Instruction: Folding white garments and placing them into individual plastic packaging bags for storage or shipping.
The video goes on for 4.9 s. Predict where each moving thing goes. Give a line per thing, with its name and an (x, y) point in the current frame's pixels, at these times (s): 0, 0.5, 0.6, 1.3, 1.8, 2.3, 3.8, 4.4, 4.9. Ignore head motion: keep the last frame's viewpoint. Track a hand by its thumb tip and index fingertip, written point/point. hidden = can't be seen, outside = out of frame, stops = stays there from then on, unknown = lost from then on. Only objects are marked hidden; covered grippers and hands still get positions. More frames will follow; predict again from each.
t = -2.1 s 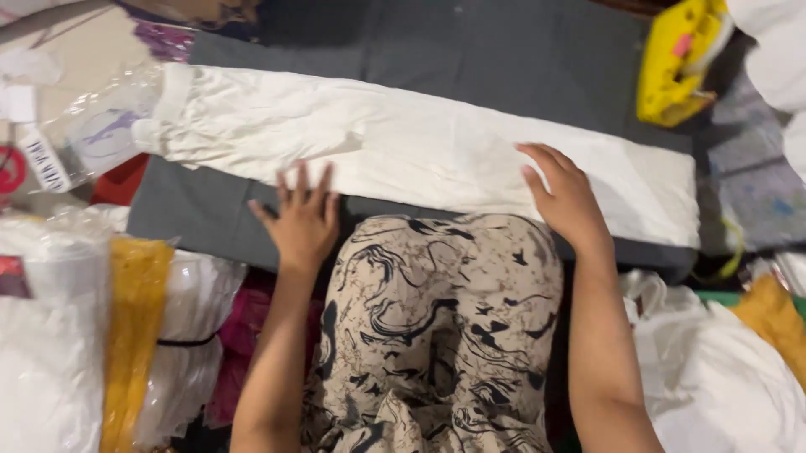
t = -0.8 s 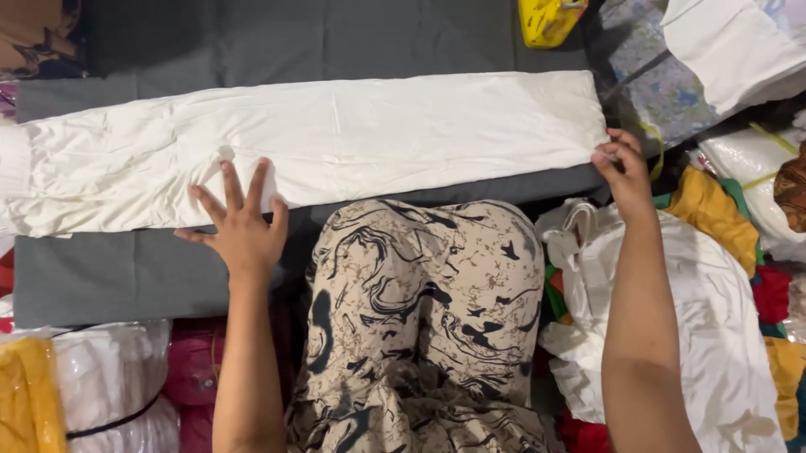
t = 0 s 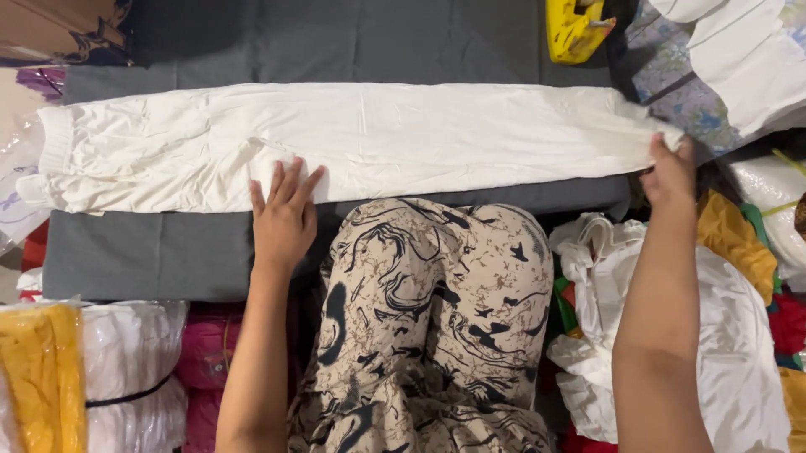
white pants: (343, 142) (334, 138) (334, 138) (345, 137) (358, 140) (363, 145) (349, 141) stops
left hand: (306, 202)/(317, 167) (310, 203)/(320, 166) (311, 201)/(321, 165) (314, 201)/(324, 164) (325, 194)/(331, 166) (331, 192)/(341, 163) (325, 188)/(338, 159) stops
right hand: (653, 134)/(670, 132) (652, 167)/(666, 136) (632, 174)/(640, 148) (635, 138)/(632, 142) (643, 145)/(675, 122) (648, 152)/(676, 130) (635, 153)/(634, 149) (652, 131)/(634, 159) (636, 143)/(647, 136)

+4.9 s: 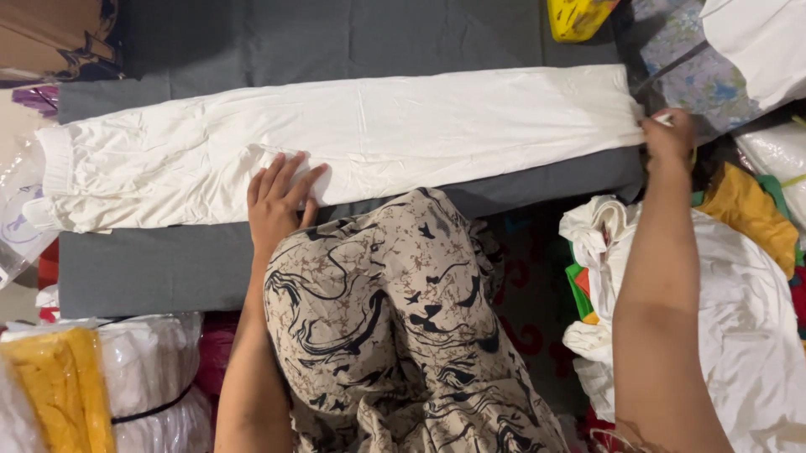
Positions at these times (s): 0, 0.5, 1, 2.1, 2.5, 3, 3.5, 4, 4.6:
left hand: (310, 197)/(321, 166) (309, 197)/(317, 166) (294, 166)/(291, 138) (151, 164)/(133, 147) (130, 150)/(132, 141) (129, 218)/(93, 211) (147, 184)/(113, 170) (298, 200)/(299, 167) (295, 196)/(295, 167)
right hand: (645, 122)/(656, 114) (579, 132)/(576, 103) (466, 137)/(464, 103) (246, 195)/(227, 165) (245, 176)/(240, 155) (248, 201)/(236, 190) (253, 204)/(257, 198) (429, 169)/(431, 155) (630, 137)/(635, 121)

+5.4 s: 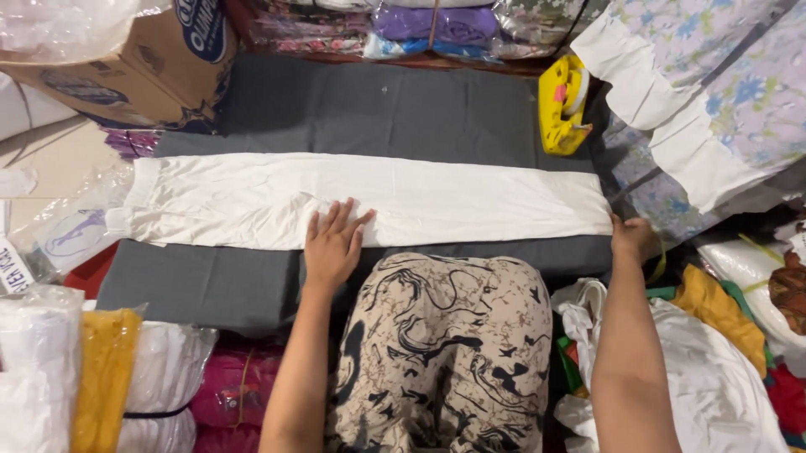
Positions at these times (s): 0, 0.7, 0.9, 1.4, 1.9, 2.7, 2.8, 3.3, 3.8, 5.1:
clear plastic bag: hidden hidden hidden hidden hidden hidden hidden outside (124, 3) (58, 50)
left hand: (360, 232)/(371, 214) (370, 200)/(374, 173) (362, 191)/(364, 166) (368, 192)/(369, 165) (364, 193)/(365, 168) outside outside outside outside (142, 115)/(142, 99)
right hand: (614, 214)/(621, 221) (487, 192)/(489, 171) (504, 186)/(509, 168) (505, 184)/(511, 165) (504, 185)/(511, 166) (510, 189)/(516, 168) (511, 187)/(517, 166) (286, 106)/(246, 50) (213, 67)/(175, 43) (138, 71)/(148, 33)

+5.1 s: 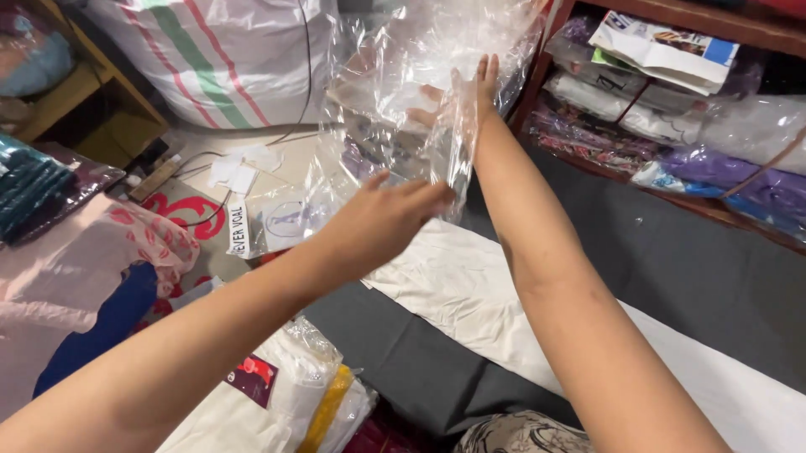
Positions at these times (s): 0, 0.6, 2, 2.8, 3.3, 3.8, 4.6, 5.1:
clear plastic bag: (403, 132) (388, 246) (614, 310) (617, 315) (603, 279) (619, 308) (582, 309) (569, 310)
left hand: (436, 211)/(443, 195) (271, 405)/(269, 402) (509, 210)/(514, 209) (481, 285)/(477, 281) (444, 296)/(453, 272) (580, 384)/(550, 346) (484, 360)/(461, 327) (456, 361)/(457, 342)
right hand: (407, 119)/(427, 85) (413, 98)/(421, 78) (778, 346)/(774, 314) (789, 356)/(779, 327) (756, 347)/(762, 312) (752, 351)/(735, 330) (679, 364)/(677, 345) (664, 363)/(666, 350)

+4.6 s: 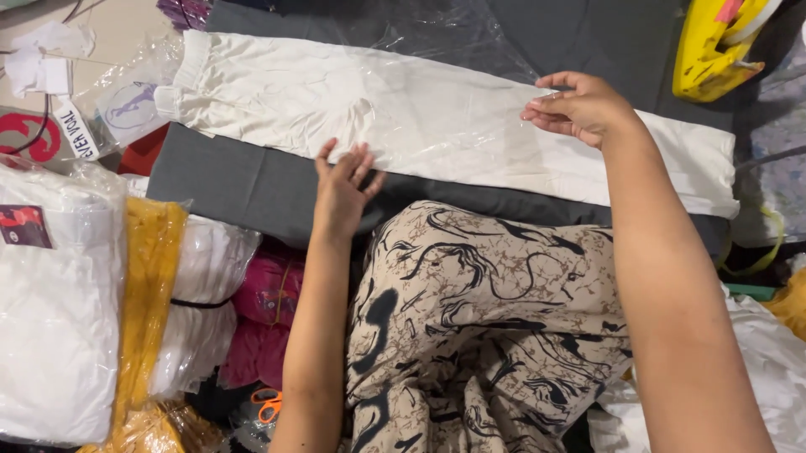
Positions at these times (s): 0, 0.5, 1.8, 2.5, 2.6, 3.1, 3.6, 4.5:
clear plastic bag: (447, 82) (435, 85) (386, 59) (406, 52) (407, 57) (402, 60) (409, 64) (412, 60)
left hand: (357, 157)/(337, 140) (335, 170)/(335, 155) (383, 194)/(383, 190) (311, 124)/(307, 143) (312, 133)/(307, 148) (322, 144)/(291, 132) (329, 147)/(296, 121) (328, 152)/(312, 130)
right hand: (536, 100)/(538, 86) (523, 104)/(526, 93) (385, 87)/(378, 50) (447, 156)/(442, 138) (447, 159)/(443, 144) (451, 166)/(448, 152) (451, 158)/(450, 144) (451, 95)/(448, 60)

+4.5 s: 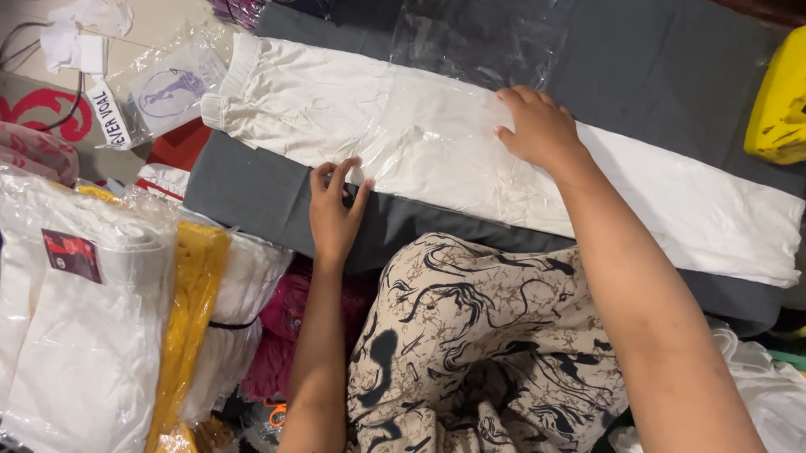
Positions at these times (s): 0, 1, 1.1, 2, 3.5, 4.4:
clear plastic bag: (463, 88) (457, 92) (457, 92) (457, 92) (514, 71) (615, 70)
left hand: (370, 184)/(356, 161) (369, 179)/(357, 160) (369, 179)/(356, 160) (359, 173)/(354, 155) (345, 174)/(342, 156) (345, 178)/(345, 160)
right hand: (502, 131)/(503, 94) (480, 207)/(460, 160) (487, 215)/(463, 161) (484, 212)/(465, 159) (532, 137)/(538, 122) (666, 73)/(676, 44)

